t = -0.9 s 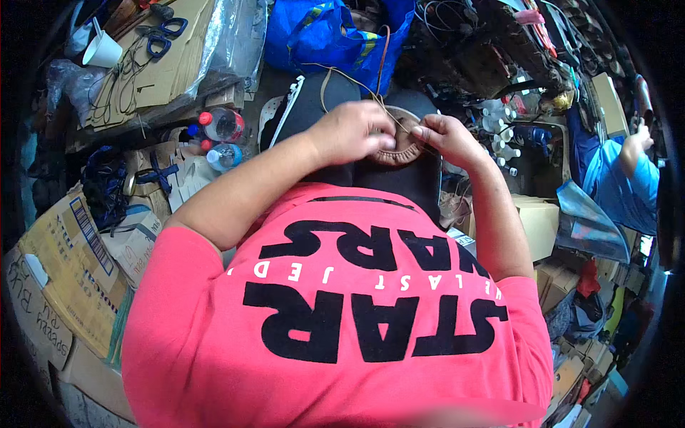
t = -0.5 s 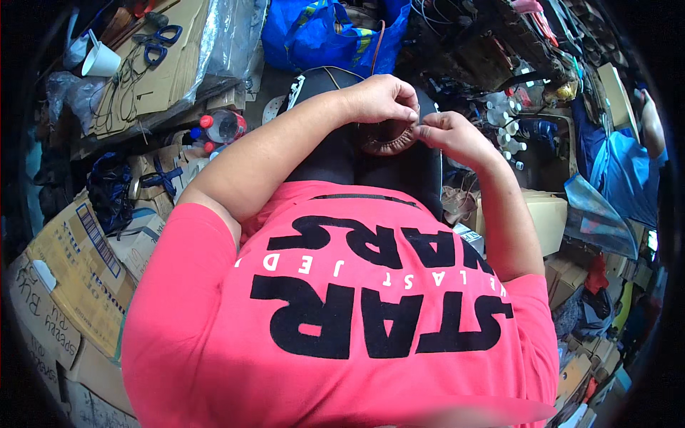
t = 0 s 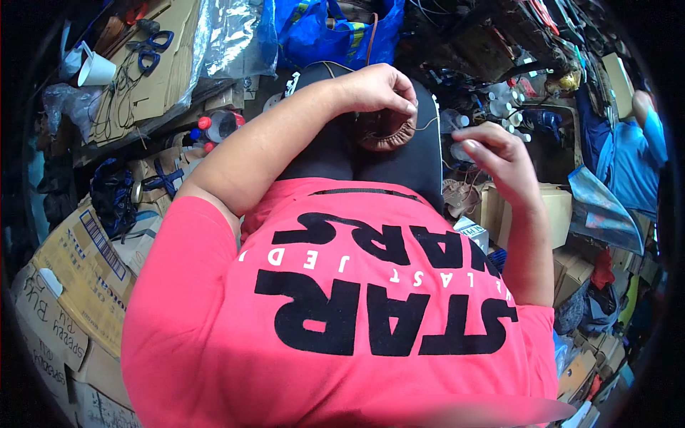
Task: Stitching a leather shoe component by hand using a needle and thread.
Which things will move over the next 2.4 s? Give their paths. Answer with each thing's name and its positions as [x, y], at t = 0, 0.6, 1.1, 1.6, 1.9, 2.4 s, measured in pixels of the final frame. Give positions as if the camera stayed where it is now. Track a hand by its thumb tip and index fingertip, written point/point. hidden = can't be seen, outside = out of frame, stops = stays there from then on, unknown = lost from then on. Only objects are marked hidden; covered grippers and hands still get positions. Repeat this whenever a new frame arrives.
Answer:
needle with tan thread: [443, 132] [421, 122] stops
right hand: [464, 144]/[461, 141] [436, 130]/[430, 122] stops

